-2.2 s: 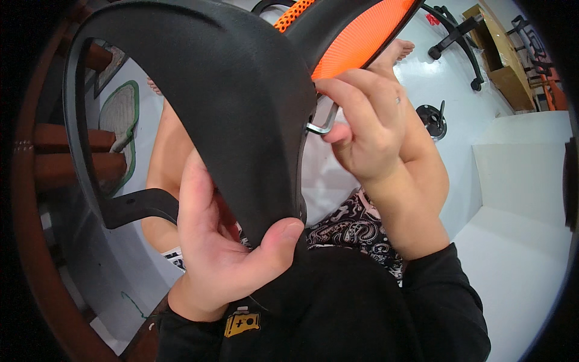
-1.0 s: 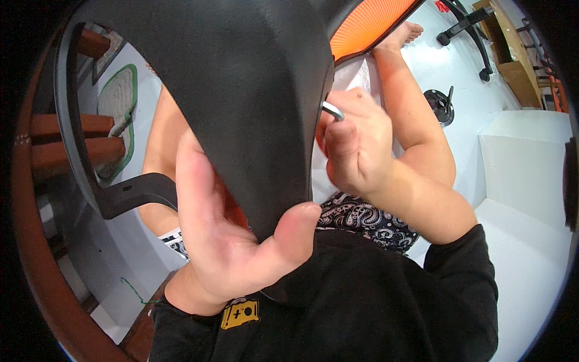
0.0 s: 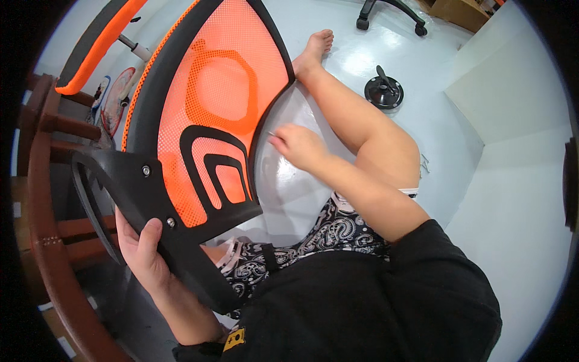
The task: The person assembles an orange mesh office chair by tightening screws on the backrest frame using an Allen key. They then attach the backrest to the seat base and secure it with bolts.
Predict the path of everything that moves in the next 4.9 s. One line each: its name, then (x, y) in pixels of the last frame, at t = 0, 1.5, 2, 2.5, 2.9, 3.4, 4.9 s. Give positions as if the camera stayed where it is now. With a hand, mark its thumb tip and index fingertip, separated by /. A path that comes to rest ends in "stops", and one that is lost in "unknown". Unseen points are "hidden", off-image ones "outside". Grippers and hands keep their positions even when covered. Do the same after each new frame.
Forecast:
orange mesh chair backrest: (217, 104) (122, 134) (150, 137) (158, 149) (176, 152) stops
black plastic armrest: (140, 199) (235, 209) (276, 172) (253, 149) (281, 133) stops
black plastic armrest: (145, 113) (145, 113) (145, 113) (145, 113) (145, 113) (242, 28) (158, 250)
silver Allen key: (272, 135) (295, 166) stops
left hand: (152, 218)/(131, 184) (188, 194)/(194, 188) (230, 165)/(237, 163) (237, 178)/(241, 174) (192, 319)/(202, 286) (215, 293)/(217, 254) (234, 244)/(218, 198)
right hand: (271, 141)/(277, 142) (148, 59)/(166, 35) (174, 55)/(184, 32) (185, 76)/(181, 52) (254, 69)/(256, 51) (268, 66)/(276, 59) (376, 165)/(335, 86)

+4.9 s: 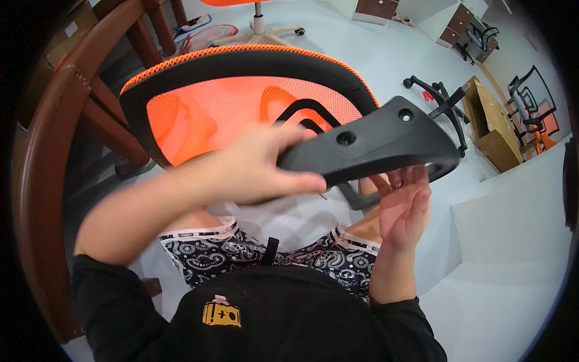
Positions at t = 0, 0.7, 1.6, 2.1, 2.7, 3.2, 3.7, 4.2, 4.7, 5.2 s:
orange mesh chair backrest: (244, 109) (244, 109) (250, 120) (238, 121) (289, 37) (181, 90) (166, 111) (165, 99) (182, 106) (205, 101)
black plastic armrest: (355, 199) (355, 199) (315, 171) (314, 175) (207, 149) (129, 246) (151, 241) (150, 236) (174, 196) hidden
black plastic armrest: (375, 140) (354, 85) (359, 99) (360, 99) (420, 100) (310, 147) (280, 163) (273, 165) (275, 130) (291, 129)
left hand: (319, 193)/(312, 161) (345, 6)/outside (352, 21)/(350, 30) (259, 164)/(267, 167) (139, 33)/(137, 26) (50, 76)/(50, 71) (82, 122)/(78, 123) (260, 138)/(270, 107) (257, 105)/(250, 72) (282, 104)/(286, 76)
right hand: (424, 191)/(412, 148) (359, 105)/(347, 46) (363, 126)/(365, 110) (369, 132)/(369, 114) (412, 119)/(407, 106) (301, 171)/(297, 156) (273, 183)/(276, 173) (269, 184)/(270, 175) (270, 134)/(269, 136) (285, 138)/(282, 138)

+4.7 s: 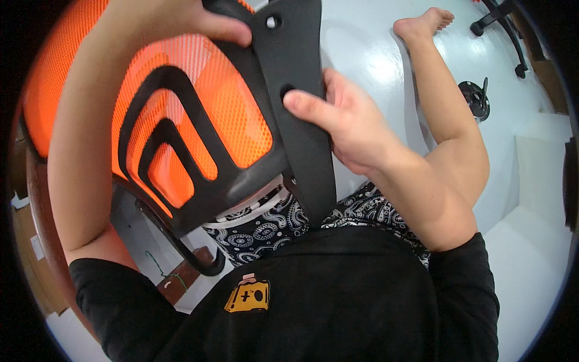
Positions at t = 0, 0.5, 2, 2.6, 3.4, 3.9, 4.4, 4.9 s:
orange mesh chair backrest: (154, 81) (184, 48) (199, 21) (219, 24) outside outside outside (214, 16)
black plastic armrest: (294, 77) (325, 67) (368, 84) (386, 87) (403, 75) (379, 77) (371, 87) (370, 91)
left hand: (244, 47)/outside (292, 31)/outside (331, 6)/outside (345, 11)/outside (393, 24)/outside (395, 17)/outside (406, 24)/outside (467, 253)/(458, 148)
right hand: (287, 94)/(288, 85) (318, 95)/(311, 80) (486, 182)/(486, 180) (447, 203)/(454, 197) (421, 79)/(389, 74) (380, 95)/(338, 99) (363, 117)/(325, 122) (375, 118)/(333, 111)

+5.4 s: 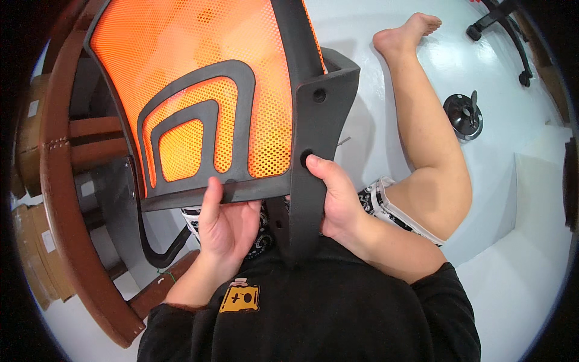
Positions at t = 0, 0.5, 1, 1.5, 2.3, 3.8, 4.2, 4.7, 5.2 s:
orange mesh chair backrest: (204, 63) (221, 27) (219, 41) (246, 21) (225, 38) (219, 74) (214, 84) (220, 77) (220, 85)
black plastic armrest: (140, 226) (128, 191) (112, 172) (107, 132) (122, 128) (130, 129) (127, 138) stops
black plastic armrest: (317, 131) (325, 115) (309, 131) (292, 126) (287, 132) (275, 131) (280, 131) (285, 126) (283, 124)
left hand: (213, 179)/(231, 151) (213, 151)/(216, 117) (233, 117)/(240, 95) (222, 113)/(235, 92) (240, 160)/(255, 123) (232, 155)/(270, 131) (233, 143)/(271, 126) (235, 146)/(274, 132) (239, 141)/(276, 130)
right hand: (307, 159)/(285, 152) (301, 134)/(279, 122) (315, 112)/(285, 110) (283, 128)/(267, 122) (266, 144)/(259, 133) (278, 142)/(266, 146) (294, 141)/(269, 142) (289, 131)/(271, 133) (286, 132)/(270, 135)

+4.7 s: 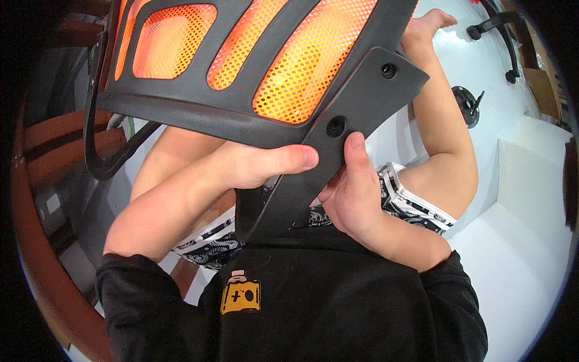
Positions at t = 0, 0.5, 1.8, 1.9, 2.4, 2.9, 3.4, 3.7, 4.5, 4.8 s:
orange mesh chair backrest: (253, 36) (250, 48) (258, 13) (263, 4) outside outside outside stops
black plastic armrest: (92, 131) (97, 134) (91, 112) (90, 115) (90, 104) (87, 112) (85, 106) stops
black plastic armrest: (348, 113) (346, 111) (353, 98) (343, 102) stops
left hand: (305, 139)/(319, 118) (308, 132)/(323, 115) (311, 137)/(324, 121) (314, 139)/(329, 123) (309, 137)/(325, 127) (306, 134)/(321, 128) (309, 141)/(320, 129) (309, 142)/(322, 130) (311, 144)/(323, 140) (307, 140)/(323, 114)
right hand: (353, 120)/(312, 119) (350, 122)/(309, 121) (354, 116)/(316, 126) (346, 116)/(314, 127) (337, 114)/(306, 121) (341, 116)/(308, 123) (343, 115)/(309, 124) (340, 117)/(307, 127) (336, 117)/(302, 138) (356, 112)/(336, 167)

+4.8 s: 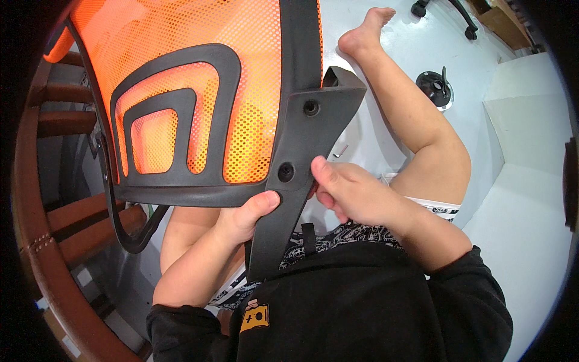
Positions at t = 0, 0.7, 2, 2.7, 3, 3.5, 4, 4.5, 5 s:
orange mesh chair backrest: (197, 68) (202, 70) (201, 73) (190, 89) (196, 96) (203, 101) (203, 105) (205, 106) (207, 115)
black plastic armrest: (112, 208) (115, 203) (114, 205) (111, 217) (112, 227) (114, 224) (115, 222) (116, 222) (116, 227)
black plastic armrest: (299, 149) (299, 150) (299, 153) (300, 159) (304, 162) (304, 160) (303, 162) stops
silver bolt: hidden (394, 114) (370, 118) (377, 119) (353, 146) (345, 149) (347, 144) (346, 148) (345, 150)
left hand: (275, 194)/(291, 164) (283, 192)/(296, 159) (283, 199)/(296, 157) (288, 199)/(302, 158) (296, 200)/(306, 165) (298, 202)/(306, 166) (293, 204)/(302, 157) (288, 204)/(299, 156) (287, 205)/(297, 156)
right hand: (308, 158)/(316, 203) (391, 121)/(378, 98) (369, 115)/(352, 92) (378, 121)/(364, 112) (345, 149)/(339, 135) (336, 153)/(330, 138) (333, 154)/(327, 138) (330, 157)/(326, 141) (332, 157)/(328, 143)

